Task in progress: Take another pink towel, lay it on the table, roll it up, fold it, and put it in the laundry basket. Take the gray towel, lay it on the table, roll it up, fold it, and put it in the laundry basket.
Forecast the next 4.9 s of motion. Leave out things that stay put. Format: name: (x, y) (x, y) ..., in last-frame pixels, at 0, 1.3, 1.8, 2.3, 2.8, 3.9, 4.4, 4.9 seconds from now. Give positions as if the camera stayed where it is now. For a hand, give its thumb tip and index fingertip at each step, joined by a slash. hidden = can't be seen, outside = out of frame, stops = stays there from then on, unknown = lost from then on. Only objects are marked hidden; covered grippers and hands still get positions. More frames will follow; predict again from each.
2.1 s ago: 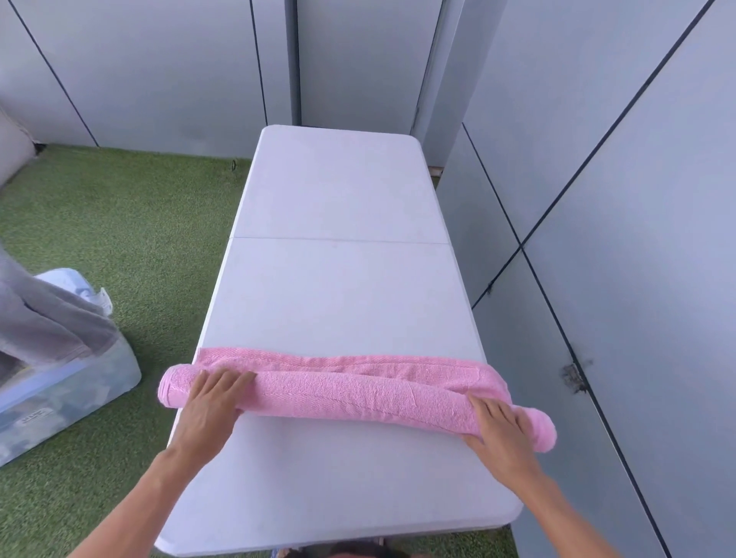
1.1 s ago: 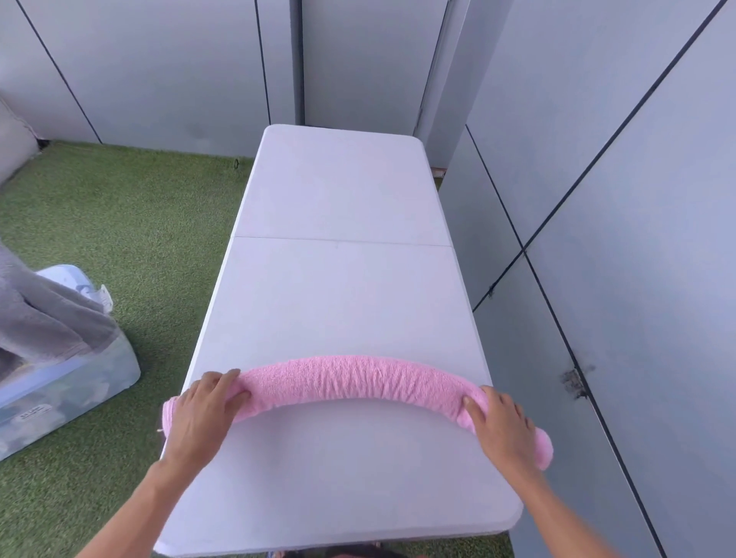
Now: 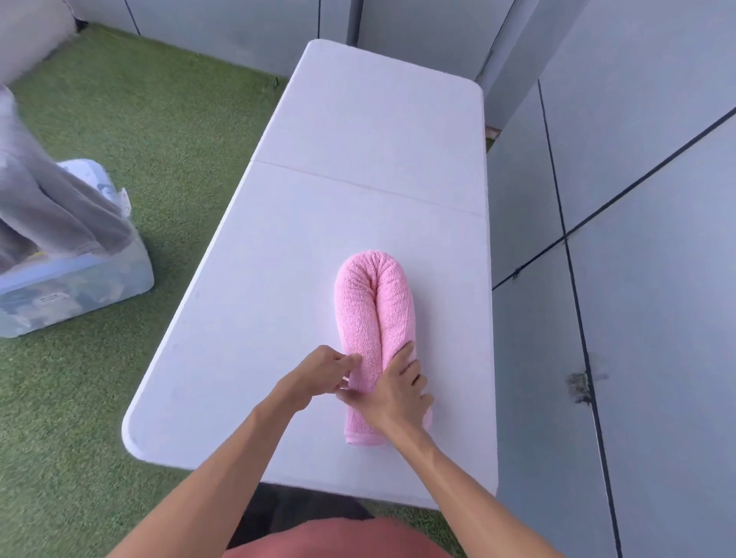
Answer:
pink towel: (377, 334) outside outside outside stops
left hand: (359, 355)/(355, 376) outside outside outside outside outside unknown
right hand: (335, 390)/(414, 347) outside outside outside outside outside unknown

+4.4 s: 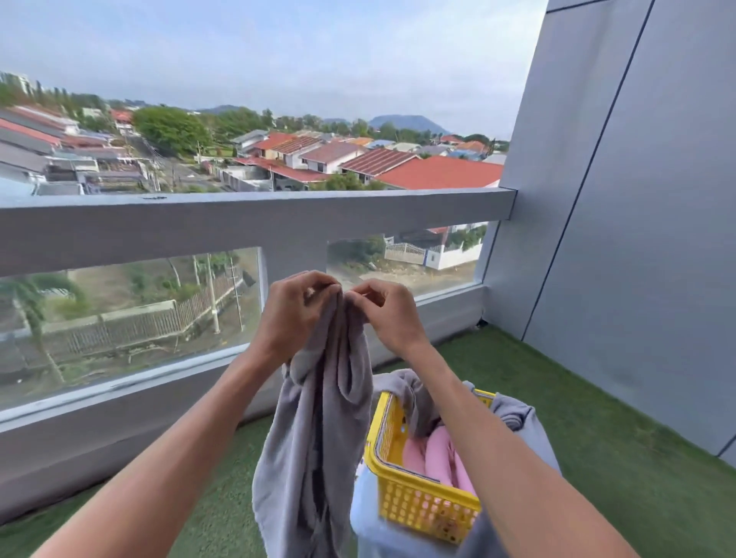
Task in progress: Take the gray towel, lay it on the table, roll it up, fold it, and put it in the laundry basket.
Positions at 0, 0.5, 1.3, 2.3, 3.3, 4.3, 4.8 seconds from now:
gray towel: (320, 431) outside outside outside outside outside outside
left hand: (334, 289)/(339, 287) (423, 390)/(427, 398) outside outside outside outside outside
right hand: (347, 296)/(349, 299) (421, 428)/(420, 424) outside outside outside outside outside

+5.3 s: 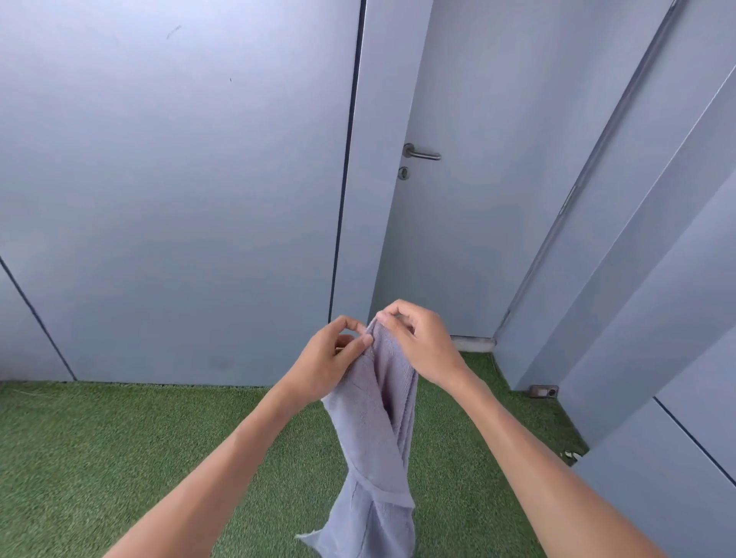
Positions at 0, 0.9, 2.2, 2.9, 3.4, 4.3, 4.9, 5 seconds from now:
gray towel: (374, 443) (336, 442) (353, 459) (360, 481) (381, 527) (553, 553) outside outside
left hand: (372, 335)/(368, 341) (388, 340)/(357, 356) (388, 373)/(364, 384) (379, 413)/(357, 416) (371, 454)/(344, 466) outside outside outside
right hand: (380, 312)/(382, 328) (386, 356)/(396, 351) (410, 373)/(414, 374) (408, 404)/(415, 406) (493, 464)/(495, 463) outside outside outside

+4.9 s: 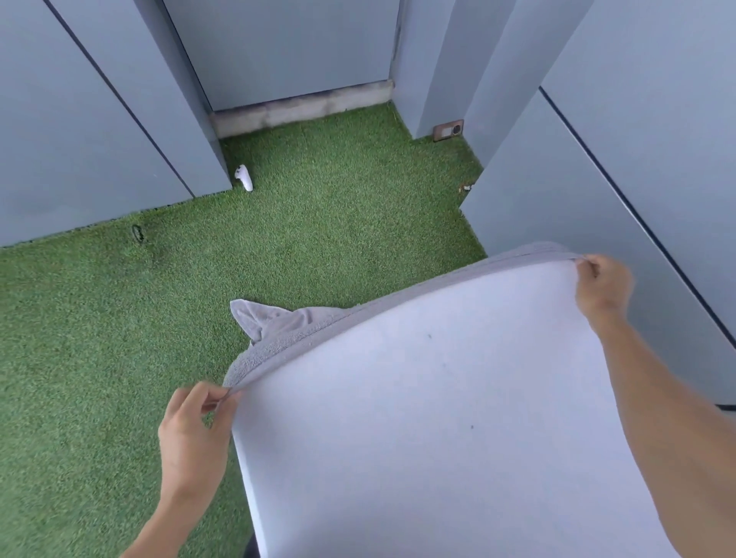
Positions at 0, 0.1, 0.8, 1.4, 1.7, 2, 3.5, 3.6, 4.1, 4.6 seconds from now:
gray towel: (368, 313) (387, 311) (464, 460) outside outside outside outside outside outside outside
left hand: (235, 399)/(233, 408) (239, 415)/(236, 424) outside outside outside outside outside outside outside outside
right hand: (584, 263)/(582, 273) (596, 277)/(596, 291) outside/(729, 481) outside outside outside outside outside outside outside

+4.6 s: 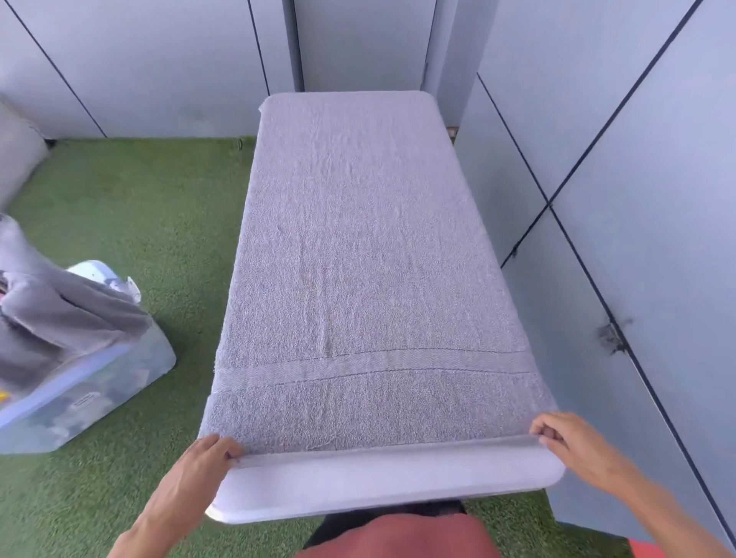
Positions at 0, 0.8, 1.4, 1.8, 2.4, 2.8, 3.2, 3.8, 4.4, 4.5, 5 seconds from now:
left hand: (230, 463)/(242, 458) (188, 460)/(222, 460) (197, 467)/(223, 459) (205, 461)/(222, 448) (203, 503)/(221, 466) (206, 477)/(223, 473) (218, 463)/(220, 456) (206, 487)/(220, 454) (222, 471)/(224, 456) (222, 470)/(225, 457) (220, 479)/(223, 464)
right hand: (546, 442)/(529, 435) (574, 443)/(544, 439) (554, 441)/(542, 432) (556, 438)/(549, 431) (555, 460)/(547, 434) (567, 452)/(552, 439) (554, 430)/(551, 426) (553, 445)/(545, 427) (558, 444)/(551, 435) (555, 440)/(549, 427) (574, 448)/(557, 439)

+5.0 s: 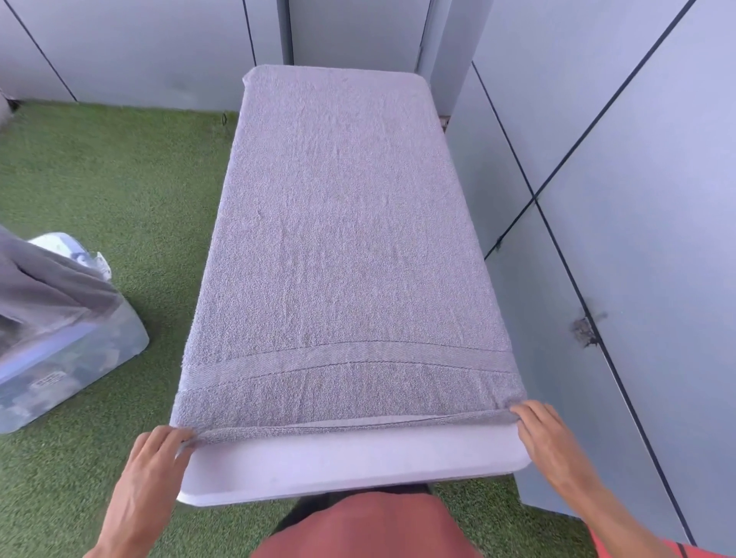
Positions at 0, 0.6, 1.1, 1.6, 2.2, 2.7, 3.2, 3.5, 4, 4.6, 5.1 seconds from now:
left hand: (187, 462)/(191, 447) (188, 426)/(194, 423) (193, 434)/(198, 434) (197, 456)/(197, 431) (168, 454)/(188, 436) (185, 448)/(191, 436) (188, 434)/(195, 433) (186, 453)/(194, 423) (181, 417)/(194, 409) (187, 422)/(199, 405) (193, 397)/(192, 395)
right hand: (544, 436)/(529, 428) (521, 412)/(514, 405) (522, 410)/(521, 408) (514, 428)/(509, 409) (524, 422)/(518, 417) (521, 416)/(515, 414) (515, 410)/(507, 404) (516, 417)/(510, 398) (513, 404)/(511, 395) (516, 405)/(510, 389) (515, 389)/(514, 380)

